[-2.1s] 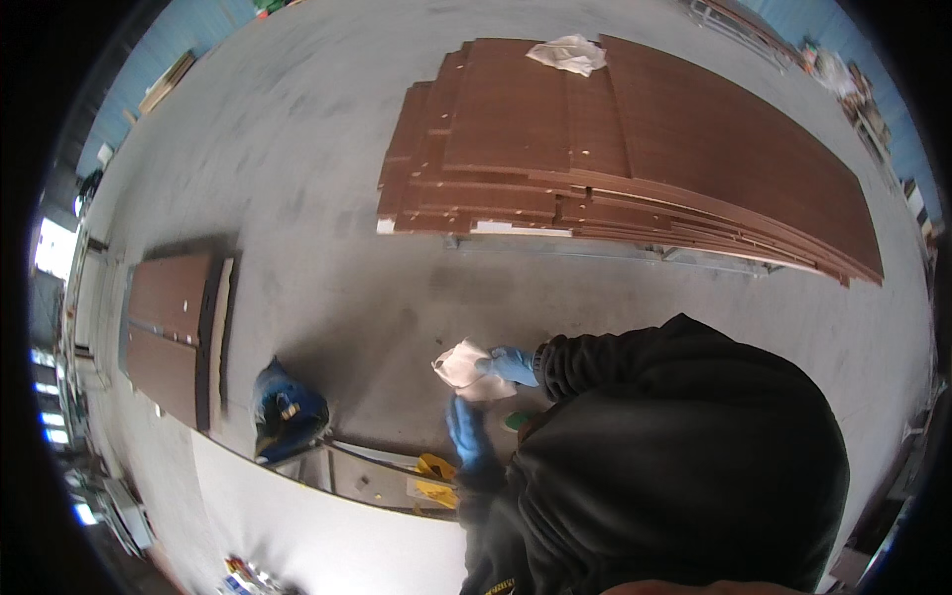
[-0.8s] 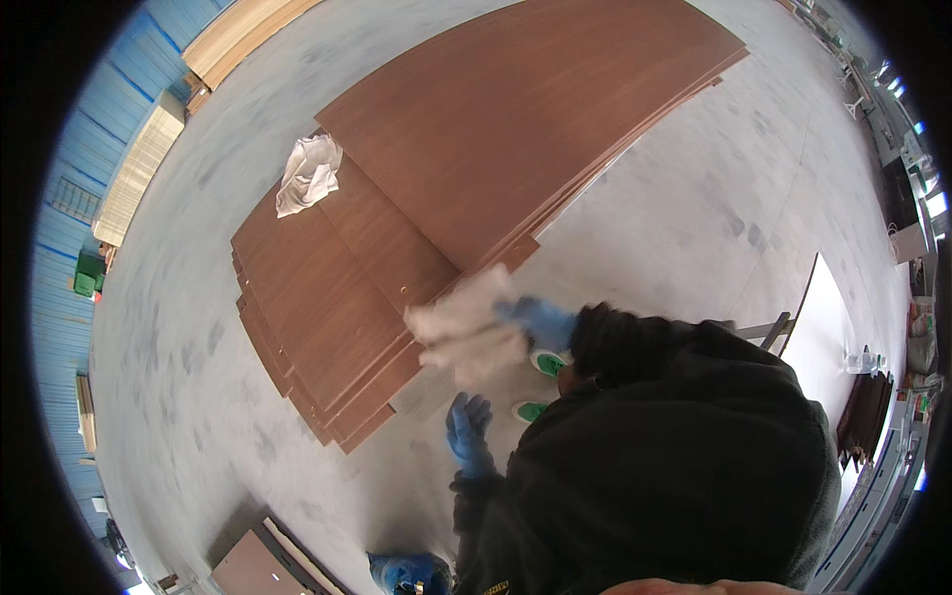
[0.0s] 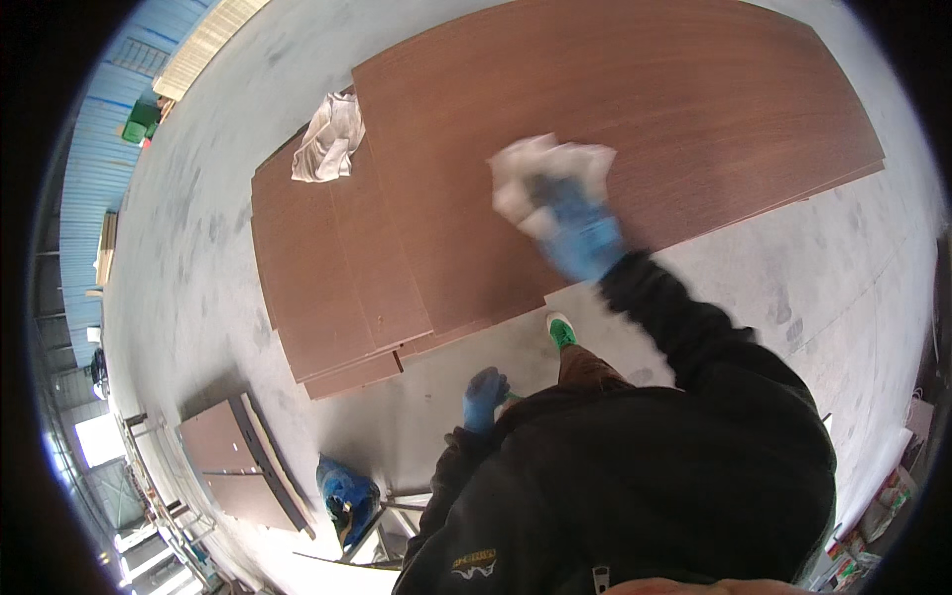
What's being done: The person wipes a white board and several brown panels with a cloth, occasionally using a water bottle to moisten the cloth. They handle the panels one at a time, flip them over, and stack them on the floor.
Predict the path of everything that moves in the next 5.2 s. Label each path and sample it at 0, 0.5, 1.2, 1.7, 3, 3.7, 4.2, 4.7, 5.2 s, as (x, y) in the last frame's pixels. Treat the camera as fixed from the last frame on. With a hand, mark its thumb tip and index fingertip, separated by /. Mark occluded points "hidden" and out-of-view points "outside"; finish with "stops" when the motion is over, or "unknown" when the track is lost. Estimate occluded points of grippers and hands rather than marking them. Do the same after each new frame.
off-white cloth: (547, 178) (408, 284) (396, 161) (401, 156) (594, 67) (768, 111) (734, 97) (719, 130) (719, 130)
large brown wood panel: (625, 134) (625, 134) (625, 134) (625, 134) (625, 134) (625, 134) (625, 134) (625, 134) (691, 123)
left hand: (493, 377)/(495, 372) (492, 372)/(493, 364) (457, 359)/(463, 355) (407, 260)/(377, 232) (417, 261)/(376, 244) (687, 280)/(685, 270) (737, 251)/(729, 247) (755, 218)/(738, 214) (769, 205)/(751, 214)
right hand: (546, 221)/(544, 193) (424, 275)/(406, 290) (400, 195)/(380, 186) (406, 185)/(384, 171) (625, 59)/(604, 44) (773, 91)/(765, 87) (752, 66)/(732, 68) (736, 28)/(734, 18) (730, 15)/(730, 6)

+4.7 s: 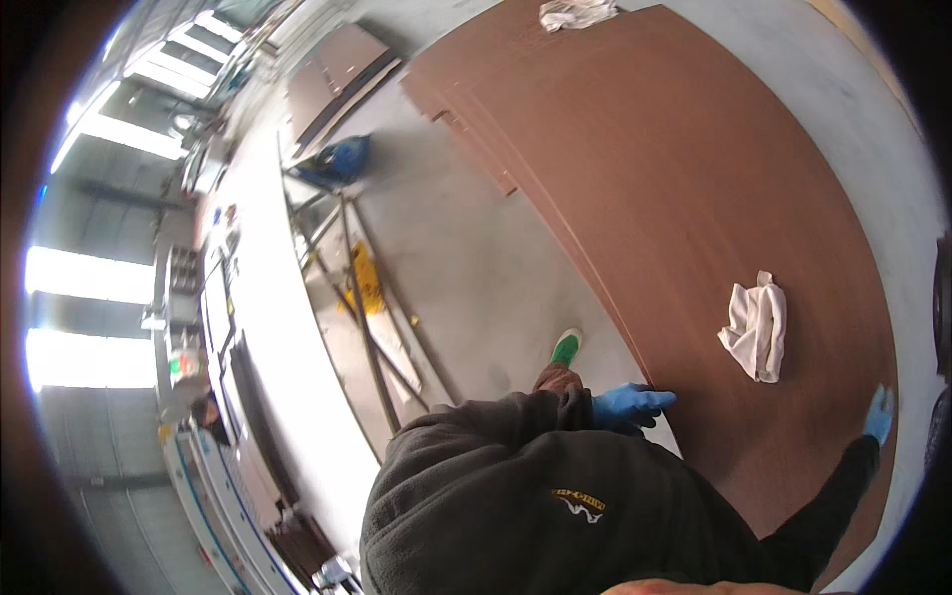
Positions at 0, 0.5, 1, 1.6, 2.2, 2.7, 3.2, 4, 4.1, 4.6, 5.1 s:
large brown wood panel: (729, 268) (762, 332) (768, 327) (771, 331) (762, 339) (768, 344) (777, 356) (750, 363) (747, 367) (758, 374) (763, 351)
left hand: (665, 410)/(668, 398) (683, 422)/(672, 412) (679, 430)/(671, 428) (676, 430)/(672, 441) (687, 439)/(684, 446) (692, 440)/(679, 448) (674, 448)/(674, 412) (641, 421)/(641, 403) (626, 425)/(635, 392) (631, 382)/(625, 359) (611, 366)/(609, 373)
right hand: (881, 388)/(891, 387) (894, 396)/(903, 397) (894, 389)/(893, 398) (893, 355)/(891, 361) (882, 316)/(882, 332) (885, 323)/(887, 335) (886, 342)/(892, 354) (879, 394)/(880, 411) (875, 400)/(874, 417) (875, 402)/(872, 418) (885, 390)/(887, 406)

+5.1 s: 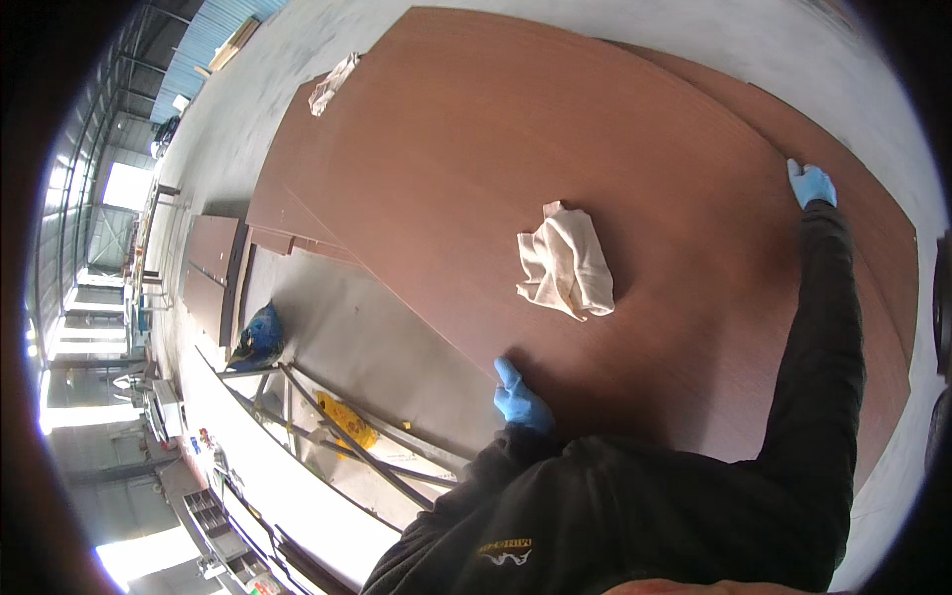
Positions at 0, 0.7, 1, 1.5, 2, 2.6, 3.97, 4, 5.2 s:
large brown wood panel: (625, 245) (637, 246) (639, 227) (631, 168) (595, 134) (437, 180) (344, 467) (348, 470) (341, 449)
left hand: (507, 362)/(520, 366) (526, 363)/(535, 375) (562, 367)/(548, 354) (598, 359)/(562, 346) (640, 383)/(639, 325) (622, 412)/(597, 334) (583, 430)/(522, 415) (577, 435)/(516, 421) (564, 348)/(534, 345)
right hand: (792, 160)/(809, 169) (834, 169)/(833, 157) (827, 148)/(805, 125) (764, 18)/(759, 12) outside outside (149, 389)/(157, 359) (153, 407)/(160, 378) (280, 529)/(274, 504)

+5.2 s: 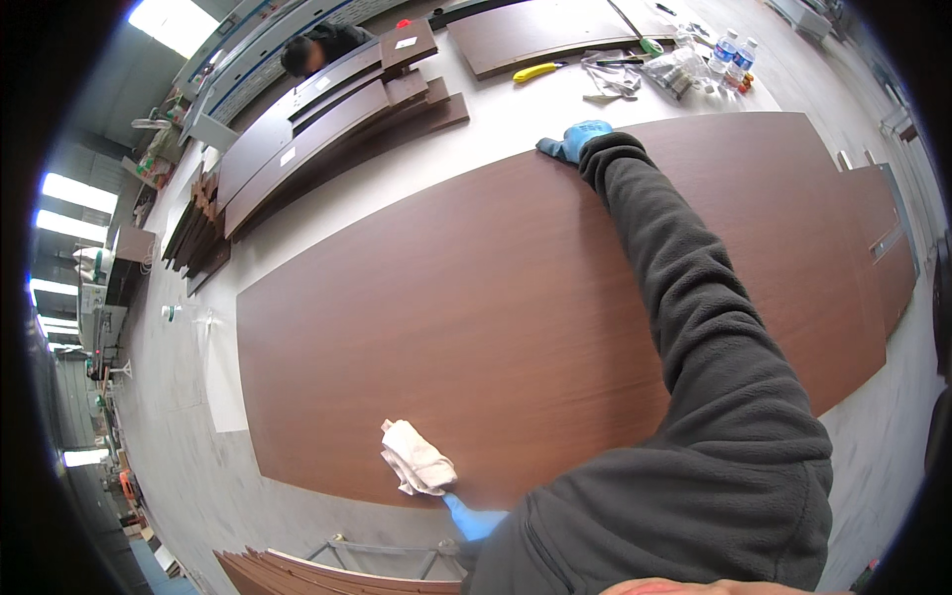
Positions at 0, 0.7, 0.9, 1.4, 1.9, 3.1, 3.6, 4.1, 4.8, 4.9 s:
large brown wood panel: (543, 305) (544, 310) (547, 304) (550, 297) (534, 315) (612, 269) (551, 270) (354, 376) stops
left hand: (444, 488)/(470, 468) (402, 439)/(429, 422) (395, 428)/(422, 411) (416, 437)/(443, 420) (498, 460)/(490, 444) (508, 442)/(529, 428) (522, 408)/(537, 395) (536, 404)/(554, 390) (509, 505)/(517, 497) (509, 525)/(523, 511)
right hand: (543, 142)/(576, 145) (544, 153)/(570, 153) (545, 144)/(565, 146) (563, 136)/(569, 137) (638, 123)/(626, 110) (796, 307)/(779, 318) (762, 270)/(788, 242) (569, 373)/(550, 318) (410, 547)/(388, 524) (420, 565)/(398, 544)

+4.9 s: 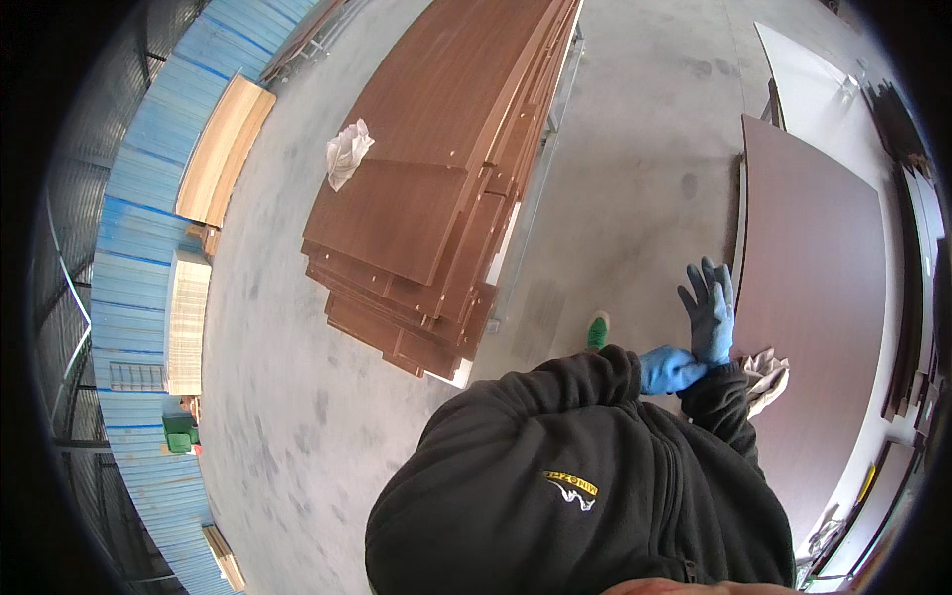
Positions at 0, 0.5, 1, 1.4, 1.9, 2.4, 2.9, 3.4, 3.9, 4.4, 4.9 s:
left hand: (704, 370)/(694, 376) (633, 323)/(622, 332) (413, 294)/(432, 308) (397, 270)/(412, 271) (395, 271)/(408, 274) (408, 273)/(420, 277) (407, 275)/(420, 279) (396, 279)/(408, 287) (530, 208)/(536, 231) (614, 97)/(614, 111) (692, 63)/(685, 69)
right hand: (719, 285)/(722, 262) (607, 227)/(596, 221) (554, 273)/(547, 282) (564, 274)/(558, 283) (556, 276)/(551, 287) (554, 278)/(550, 287) (509, 255)/(510, 263) (553, 242)/(553, 253) (588, 196)/(586, 208) (669, 118)/(665, 125) (744, 86)/(742, 97)

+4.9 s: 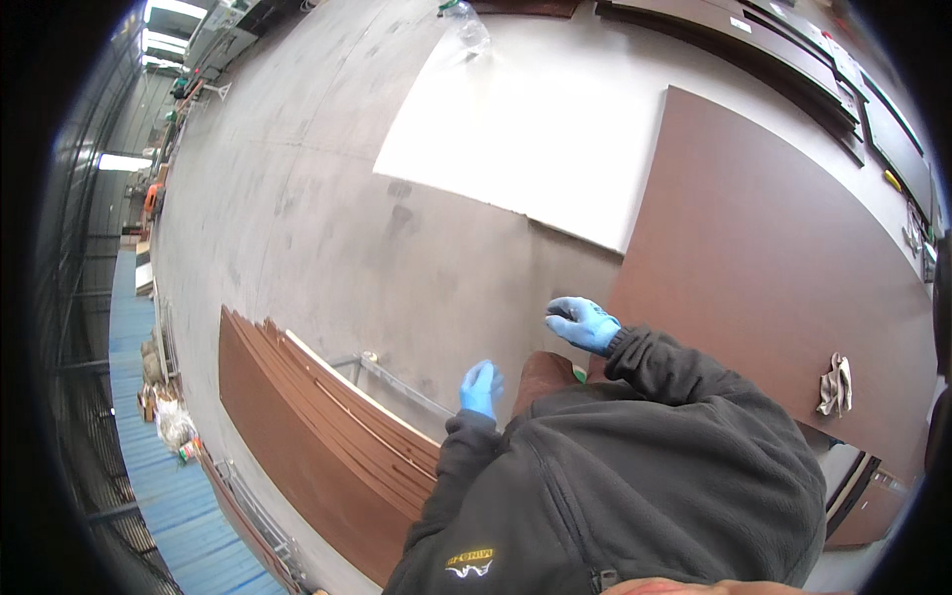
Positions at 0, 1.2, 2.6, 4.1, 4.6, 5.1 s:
left hand: (489, 364)/(486, 361) (490, 33)/(463, 24) (594, 321)/(601, 328) (321, 421)/(326, 411) (284, 380)/(289, 380) (245, 341)/(249, 340)
right hand: (552, 321)/(553, 311) (545, 226)/(547, 227) (458, 429)/(459, 425) (231, 303)/(241, 287) (227, 321)/(239, 319) (223, 344)/(231, 342)

